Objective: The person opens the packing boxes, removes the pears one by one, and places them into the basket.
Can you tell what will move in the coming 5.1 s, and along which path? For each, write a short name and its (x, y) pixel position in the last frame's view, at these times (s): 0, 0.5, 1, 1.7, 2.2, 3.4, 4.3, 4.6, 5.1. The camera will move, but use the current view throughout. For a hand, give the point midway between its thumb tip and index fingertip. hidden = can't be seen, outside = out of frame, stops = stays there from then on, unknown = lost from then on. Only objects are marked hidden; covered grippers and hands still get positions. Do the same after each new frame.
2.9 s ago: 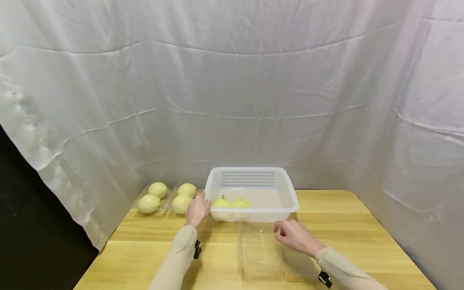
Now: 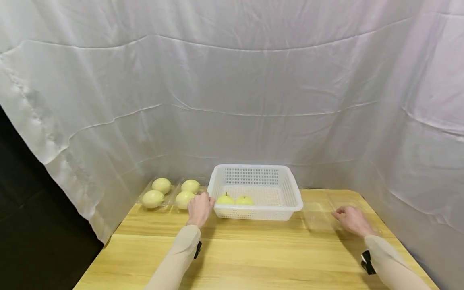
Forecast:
clear plastic clamshell box: (335, 213) (331, 210) (329, 203) (331, 202) (332, 203) stops
left hand: (210, 201) (210, 201) (211, 201) (210, 202) (208, 200) (190, 203) (188, 205) (189, 203) (187, 199)
right hand: (335, 214) (338, 225) (335, 210) (333, 207) (316, 203) (291, 208) stops

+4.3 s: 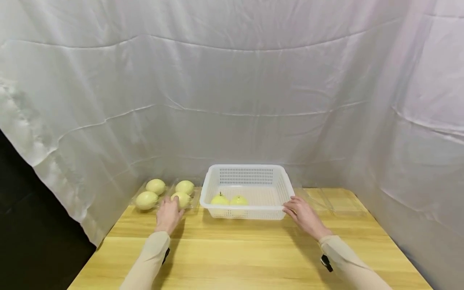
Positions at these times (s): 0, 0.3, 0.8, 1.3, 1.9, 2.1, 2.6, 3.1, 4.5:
clear plastic clamshell box: (183, 195) (183, 196) (183, 202) (182, 205) (183, 210) (183, 213) (186, 224) (186, 232) (216, 240)
yellow pear: (181, 200) (182, 201) (185, 207) (183, 212) (183, 218) (184, 221) (185, 232) (185, 240) (213, 250)
yellow pear: (185, 188) (184, 189) (183, 194) (182, 197) (181, 202) (180, 204) (184, 214) (187, 219) (216, 228)
left hand: (182, 206) (183, 204) (181, 200) (178, 201) (176, 203) (175, 204) (176, 215) (179, 220) (209, 229)
right hand: (285, 208) (284, 208) (284, 207) (284, 208) (283, 208) (283, 208) (284, 208) (284, 207) (270, 217)

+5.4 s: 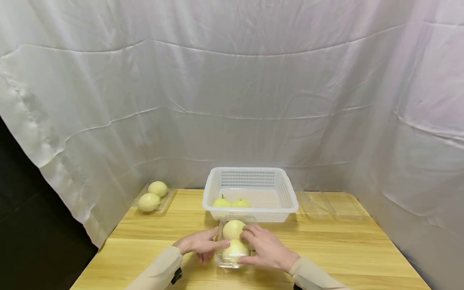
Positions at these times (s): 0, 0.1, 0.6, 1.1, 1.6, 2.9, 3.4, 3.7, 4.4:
left hand: (228, 234) (226, 234) (229, 236) (220, 251) (221, 258) (222, 259) (220, 258) (218, 250) (226, 223)
right hand: (240, 249) (238, 249) (230, 249) (223, 253) (223, 251) (223, 250) (222, 248) (224, 250) (226, 252)

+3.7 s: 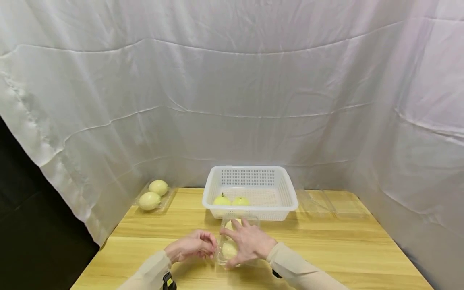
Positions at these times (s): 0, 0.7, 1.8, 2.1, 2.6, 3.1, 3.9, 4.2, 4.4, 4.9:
clear plastic clamshell box: (238, 241) (237, 241) (238, 242) (237, 242) (240, 242) (244, 244) (258, 245) (261, 246) stops
left hand: (217, 248) (226, 222) (222, 223) (221, 224) (222, 224) (223, 225) (224, 224) stops
right hand: (224, 248) (226, 251) (229, 246) (234, 243) (248, 230) (259, 222) (290, 229) (297, 237) (298, 239) (294, 234)

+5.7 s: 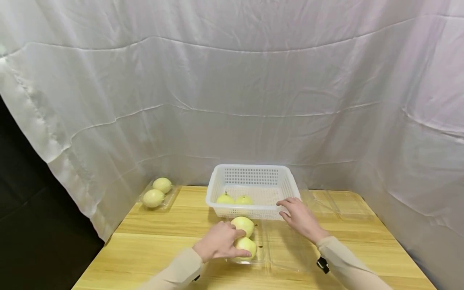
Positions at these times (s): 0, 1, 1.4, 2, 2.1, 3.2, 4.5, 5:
yellow pear: (245, 248) (245, 241) (237, 219) (228, 202) (227, 198) (223, 179) (238, 183) (235, 188)
left hand: (250, 245) (252, 238) (244, 212) (233, 196) (230, 189) (233, 180) (245, 185) (245, 189)

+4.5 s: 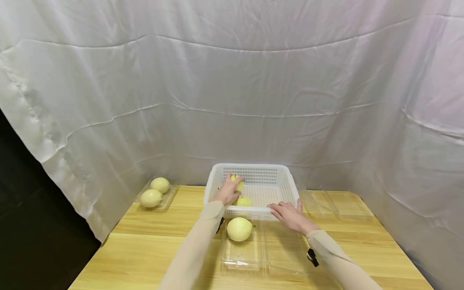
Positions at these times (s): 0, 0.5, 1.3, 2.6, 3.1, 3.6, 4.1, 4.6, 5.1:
yellow pear: (236, 183) (234, 189) (227, 188) stops
left hand: (244, 185) (244, 189) (235, 188) (225, 195) (221, 196) (210, 193) stops
right hand: (271, 209) (271, 209) (272, 209) (271, 208) (271, 208) (271, 208) (256, 220) (239, 228) (236, 234)

